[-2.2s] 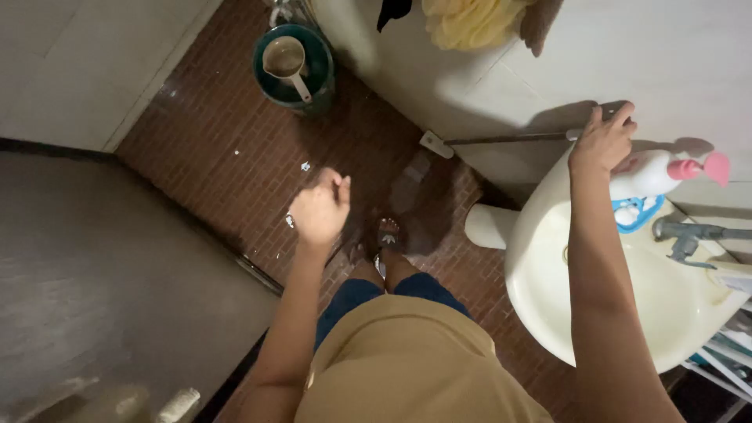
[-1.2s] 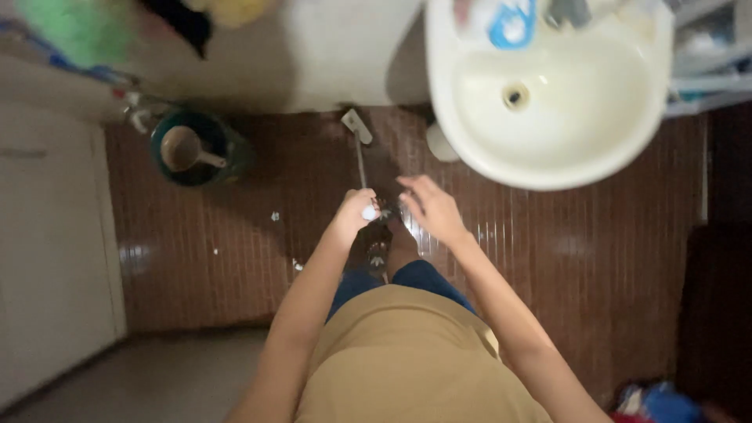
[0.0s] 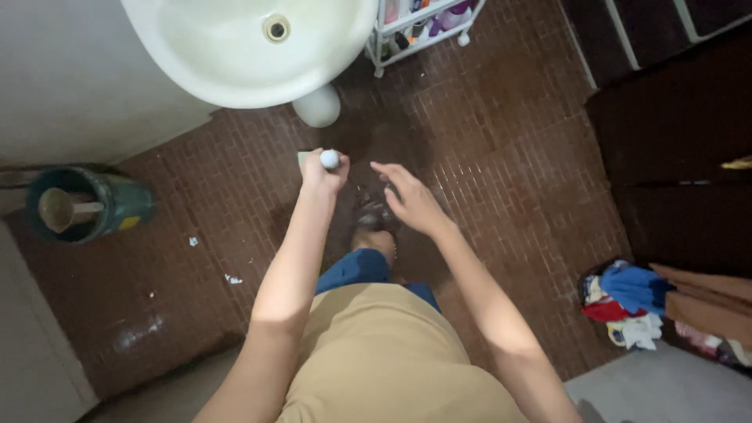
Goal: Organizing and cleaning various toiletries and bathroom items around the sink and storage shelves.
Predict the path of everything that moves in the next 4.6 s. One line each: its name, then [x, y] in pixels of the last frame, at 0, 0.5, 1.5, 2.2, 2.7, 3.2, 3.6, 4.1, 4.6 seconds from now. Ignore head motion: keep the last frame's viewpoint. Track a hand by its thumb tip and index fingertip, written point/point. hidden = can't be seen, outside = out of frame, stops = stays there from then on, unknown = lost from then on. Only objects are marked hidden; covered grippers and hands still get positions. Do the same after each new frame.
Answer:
long-handled floor brush: [320, 160] [318, 141] [295, 35] outside outside outside outside stops
left hand: [321, 148]/[325, 148] [271, 100]/[276, 89] [241, 11]/[252, 5] outside outside outside outside outside outside
right hand: [387, 193]/[373, 164] [450, 104]/[437, 81] outside outside outside outside outside outside outside

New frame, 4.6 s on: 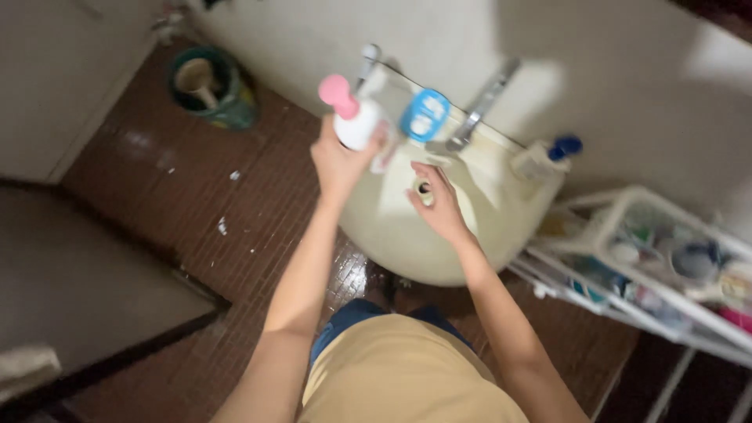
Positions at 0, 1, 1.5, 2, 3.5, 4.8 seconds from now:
white bottle with pink pump: [358, 123] [188, 23] outside outside hidden hidden
blue soap dish with soap: [425, 115] [425, 115] [425, 115] [425, 115] [425, 115] [328, 36]
left hand: [381, 127]/[348, 113] [212, 46]/[153, 27] outside outside [344, 88]/[344, 83] [327, 77]/[288, 38]
right hand: [411, 190]/[411, 165] [197, 63]/[219, 6] outside outside [366, 84]/[366, 65] [351, 62]/[351, 54]

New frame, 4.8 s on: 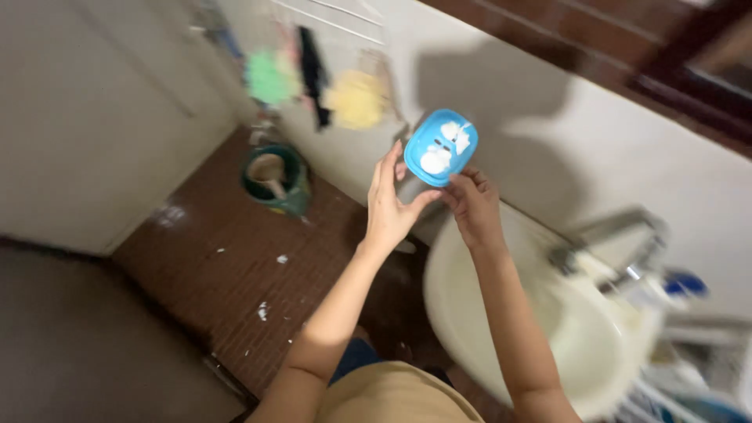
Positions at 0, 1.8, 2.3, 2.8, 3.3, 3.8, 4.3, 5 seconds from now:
blue soap dish with soap: [441, 147] outside outside hidden hidden hidden hidden hidden
white bottle with blue pump: [660, 290] [660, 290] [660, 290] [660, 290] [660, 290] [660, 290] outside outside
left hand: [435, 190]/[400, 144] outside unknown

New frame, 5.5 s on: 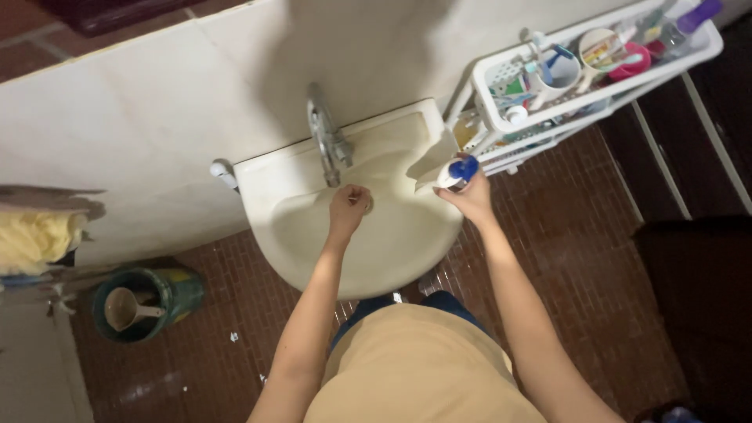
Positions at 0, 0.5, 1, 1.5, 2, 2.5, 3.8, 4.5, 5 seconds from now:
white bottle with blue pump: [450, 175] [536, 143] [510, 139] [493, 141] [476, 143] stops
mug holding pink scissors: hidden hidden hidden hidden hidden hidden [460, 151] [467, 171] [508, 214]
black toothbrush: hidden hidden hidden hidden hidden hidden hidden [459, 176] [501, 209]
left hand: [367, 194]/[365, 192] [401, 191]/[398, 192] [393, 195]/[389, 195] [420, 222]/[418, 217] [475, 272]/[475, 267] [507, 243]/[508, 241] [456, 149]/[444, 142] [460, 181]/[456, 176] [490, 213]/[489, 204]
right hand: [437, 190]/[457, 156] [519, 157]/[558, 135] [493, 148]/[517, 127] [439, 228]/[436, 210] [528, 266]/[534, 250] [581, 251]/[586, 238] [499, 193]/[502, 183] [479, 197]/[493, 181] [494, 217]/[517, 206]

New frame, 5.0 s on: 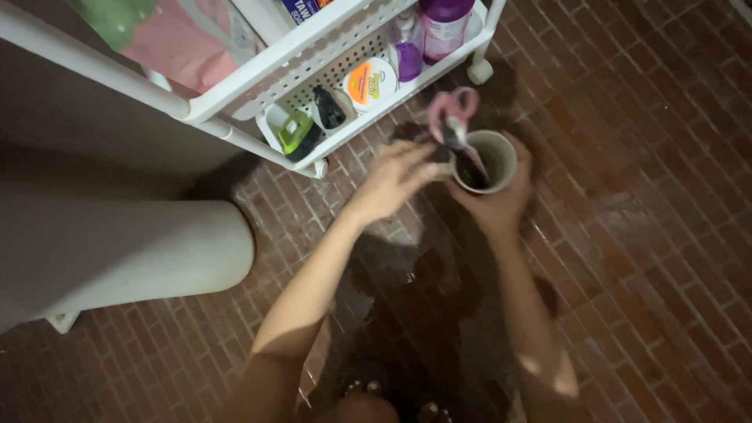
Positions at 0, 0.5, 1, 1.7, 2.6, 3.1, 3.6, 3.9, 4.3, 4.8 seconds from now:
mug holding pink scissors: [483, 162] [509, 158] [517, 157] [518, 159] [556, 178] hidden hidden hidden hidden hidden
white jar with orange label: [370, 85] [382, 61] [384, 50] [378, 64] [379, 181] hidden outside outside hidden hidden
black toothbrush: [463, 153] [491, 145] [498, 148] [501, 147] [515, 159] hidden hidden hidden hidden hidden
left hand: [433, 173]/[429, 150] [401, 57]/[385, 55] [403, 63]/[354, 54] [378, 54]/[368, 65] [368, 175]/[384, 176] unknown
right hand: [450, 179]/[502, 134] [471, 173]/[538, 135] [477, 170]/[542, 133] [480, 169]/[545, 137] [471, 205]/[622, 114] unknown

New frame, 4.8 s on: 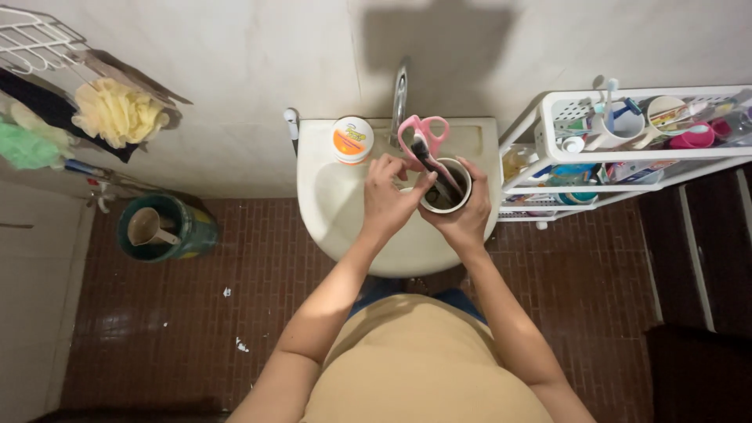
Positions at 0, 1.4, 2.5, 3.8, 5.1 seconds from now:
mug holding pink scissors: [444, 186] [554, 274] [525, 224] hidden hidden
white jar with orange label: [351, 139] [351, 139] [351, 139] [351, 139] [386, 108]
black toothbrush: [432, 170] [490, 241] hidden hidden [363, 161]
left hand: [432, 178]/[420, 171] [488, 240]/[483, 233] [487, 238]/[485, 231] [523, 234]/[520, 228] [365, 159]/[361, 166]
right hand: [419, 201]/[462, 160] [525, 273]/[579, 264] [519, 234]/[534, 218] [530, 242]/[529, 237] [389, 134]/[399, 97]

